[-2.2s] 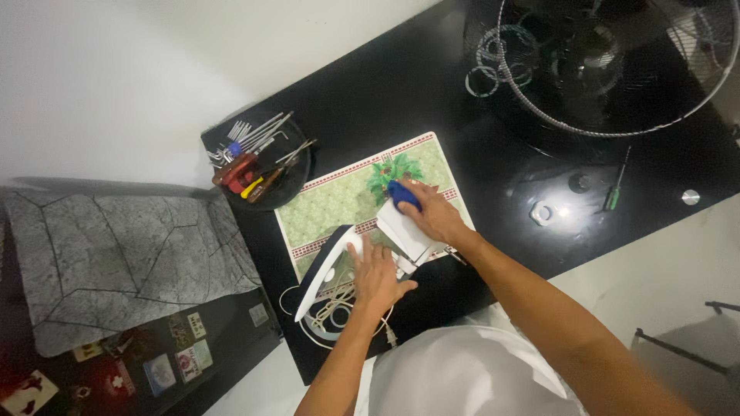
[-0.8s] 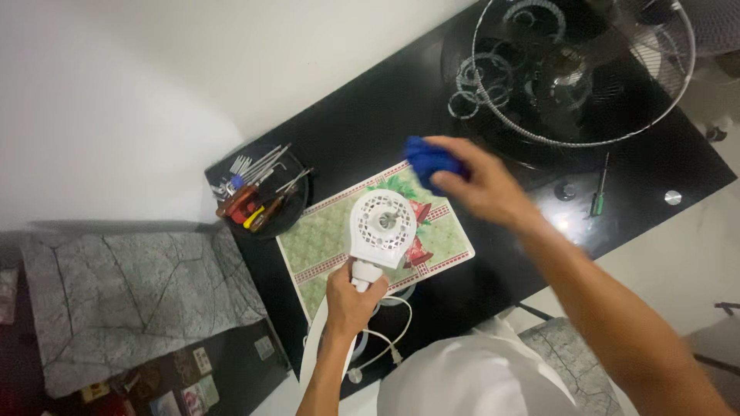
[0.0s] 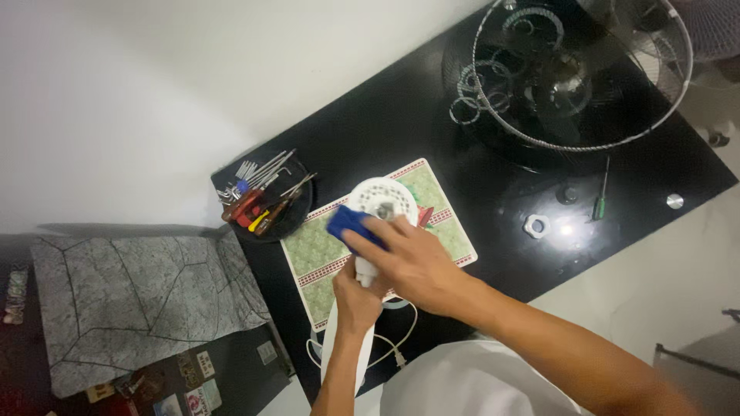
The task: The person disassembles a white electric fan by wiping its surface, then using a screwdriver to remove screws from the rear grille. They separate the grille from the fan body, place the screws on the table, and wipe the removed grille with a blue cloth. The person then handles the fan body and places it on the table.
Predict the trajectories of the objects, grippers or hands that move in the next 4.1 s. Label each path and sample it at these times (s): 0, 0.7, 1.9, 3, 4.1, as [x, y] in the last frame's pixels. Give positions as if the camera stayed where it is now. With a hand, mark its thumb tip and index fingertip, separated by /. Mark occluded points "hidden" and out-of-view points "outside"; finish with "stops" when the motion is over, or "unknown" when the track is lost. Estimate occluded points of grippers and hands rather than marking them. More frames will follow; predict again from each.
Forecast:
white electric fan body: [377, 220] [380, 231] [320, 194] [336, 199] [328, 209]
blue cloth: [354, 228] [414, 176] [413, 238] [436, 213] [383, 147]
left hand: [396, 268]/[378, 251] [380, 269]/[381, 254] [309, 213]/[340, 205] [273, 230]/[336, 228] [275, 238]/[338, 244]
right hand: [383, 266]/[348, 232] [429, 187]/[418, 163] [436, 255]/[417, 248] [433, 226]/[433, 201] [361, 146]/[358, 97]

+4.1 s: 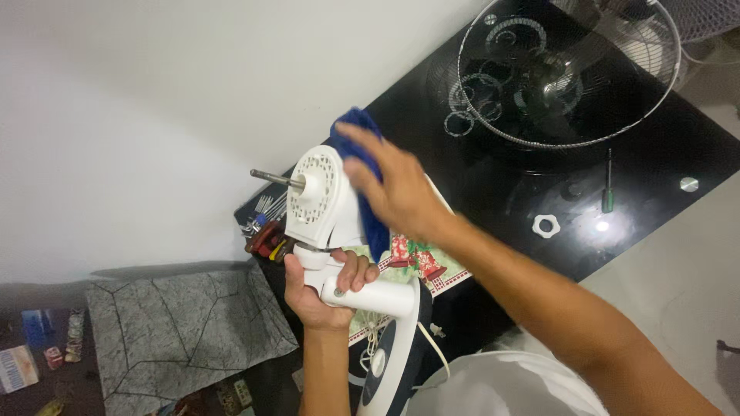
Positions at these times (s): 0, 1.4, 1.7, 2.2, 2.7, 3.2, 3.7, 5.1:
white electric fan body: [326, 229] [386, 231] [384, 239] [389, 242] stops
blue cloth: [361, 168] [466, 246] [466, 246] [466, 246] [466, 246] [466, 246] [466, 246] [459, 248]
left hand: [280, 260]/[338, 261] [410, 263]/[397, 255] [421, 270]/[398, 266] [418, 275]/[400, 270] [417, 272]/[401, 268] [419, 274]/[401, 263] [417, 281]/[395, 268] [407, 256]/[365, 220]
right hand: [345, 168]/[338, 125] [412, 249]/[423, 180] [408, 235]/[425, 202] [413, 244]/[424, 211] [413, 247]/[429, 215] [406, 252]/[421, 212] [387, 256]/[419, 211] [453, 233]/[453, 219]

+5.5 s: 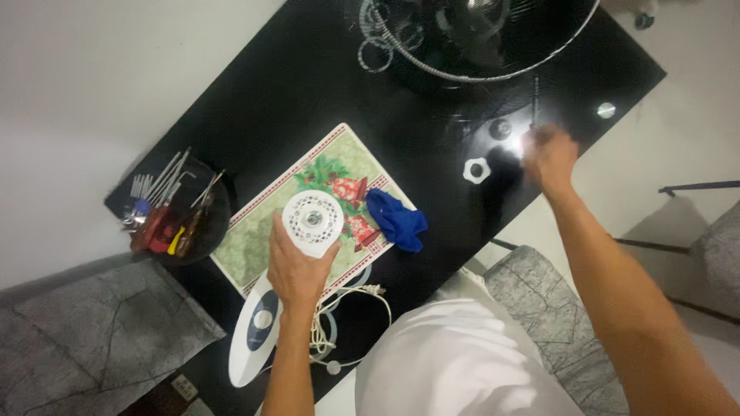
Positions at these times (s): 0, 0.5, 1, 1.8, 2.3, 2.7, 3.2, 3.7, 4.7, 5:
white electric fan body: [310, 231] [317, 232] [315, 231] [308, 234] [303, 230] [301, 223] [247, 274] [294, 198] [278, 196] [281, 192]
green-handled screwdriver: [535, 116] [544, 132] [509, 170] [405, 176] [392, 175] stops
red-handled screwdriver: [168, 237] [168, 237] [168, 237] [168, 237] [168, 237] [168, 237] [168, 237] [168, 237] [156, 234] [147, 235]
left hand: [337, 246]/[271, 213] [343, 240]/[283, 212] [340, 239]/[279, 210] [331, 239]/[272, 213] [329, 239]/[264, 215] [328, 240]/[265, 206] [312, 232]/[266, 208] [309, 226]/[278, 209] [290, 224]/[270, 209] [297, 224]/[271, 207]
right hand: [524, 136]/[529, 138] [535, 143]/[543, 144] [506, 174]/[504, 163] [416, 184]/[415, 172] [310, 149]/[306, 134] [187, 184]/[184, 183] [157, 223]/[148, 218] [147, 240]/[136, 229] [167, 240]/[160, 235] [160, 248]/[127, 234]

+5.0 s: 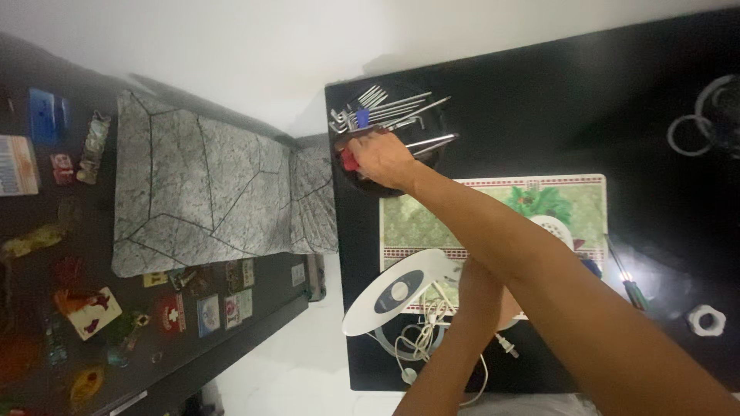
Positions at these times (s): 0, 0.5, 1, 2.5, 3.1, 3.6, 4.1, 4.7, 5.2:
white electric fan body: [548, 233] [539, 264] [533, 277] [534, 284] [534, 282] [527, 276] stops
red-handled screwdriver: [355, 157] [461, 125] outside [667, 302] [668, 305] [633, 300] [645, 296] [624, 269] [623, 266]
left hand: [534, 271]/[522, 237] [541, 292]/[516, 226] [540, 301]/[514, 238] [540, 308]/[518, 246] [539, 306]/[517, 244] [534, 301]/[506, 238] stops
right hand: [360, 177]/[348, 146] [458, 137]/[464, 102] outside [681, 313]/[717, 303] [673, 318]/[712, 310] [683, 342]/[651, 321] [693, 320]/[647, 295] [664, 292]/[656, 233] [663, 292]/[648, 243]

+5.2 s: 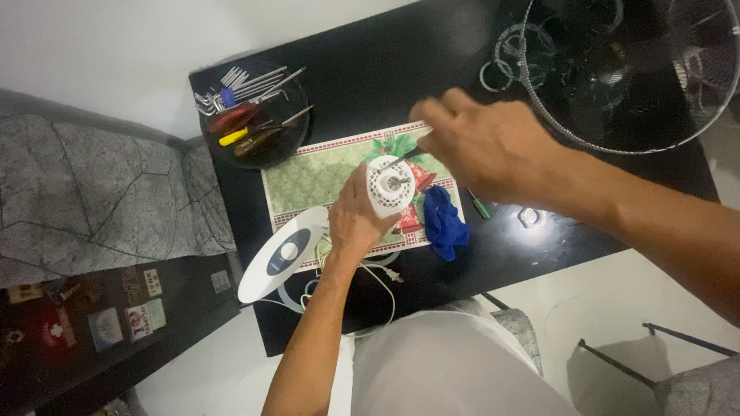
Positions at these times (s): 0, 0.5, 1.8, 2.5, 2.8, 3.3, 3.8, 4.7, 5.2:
red-handled screwdriver: [420, 150] [419, 151] [419, 142] [419, 143] [402, 152] [420, 153] [417, 141] [412, 132] [415, 141]
left hand: [401, 219]/[361, 162] [396, 216]/[363, 158] [398, 216]/[365, 159] [400, 219]/[373, 161] [407, 193]/[376, 154] [385, 165]/[382, 159] [385, 164]/[378, 163] [381, 164]/[377, 163] [386, 169]/[377, 172]
right hand: [437, 158]/[424, 124] [427, 148]/[436, 107] [432, 142]/[417, 116] [450, 143]/[415, 122] [442, 163]/[401, 152] [426, 154]/[441, 128] [425, 150]/[424, 131] [426, 146]/[424, 123] [423, 144]/[420, 124]

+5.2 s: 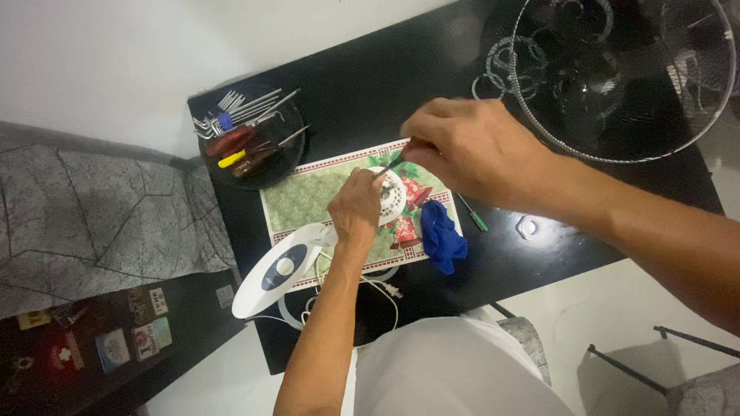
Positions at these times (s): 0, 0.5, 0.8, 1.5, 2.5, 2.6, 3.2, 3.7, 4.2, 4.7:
red-handled screwdriver: [405, 156] [404, 156] [413, 156] [399, 152] [422, 157] [427, 159] [496, 187] [462, 163] [453, 162] [447, 164]
left hand: [383, 180]/[374, 184] [378, 177]/[372, 173] [381, 178]/[372, 180] [381, 177]/[370, 177] [396, 209]/[360, 161] [395, 210]/[360, 162] [400, 227]/[363, 164] stops
right hand: [412, 159]/[409, 139] [427, 158]/[406, 143] [424, 171]/[417, 144] [409, 165]/[404, 141] [432, 162]/[430, 149] [450, 165]/[439, 158] [516, 201]/[522, 170] [475, 167]/[473, 144] [458, 166]/[463, 149] [446, 163]/[470, 153]

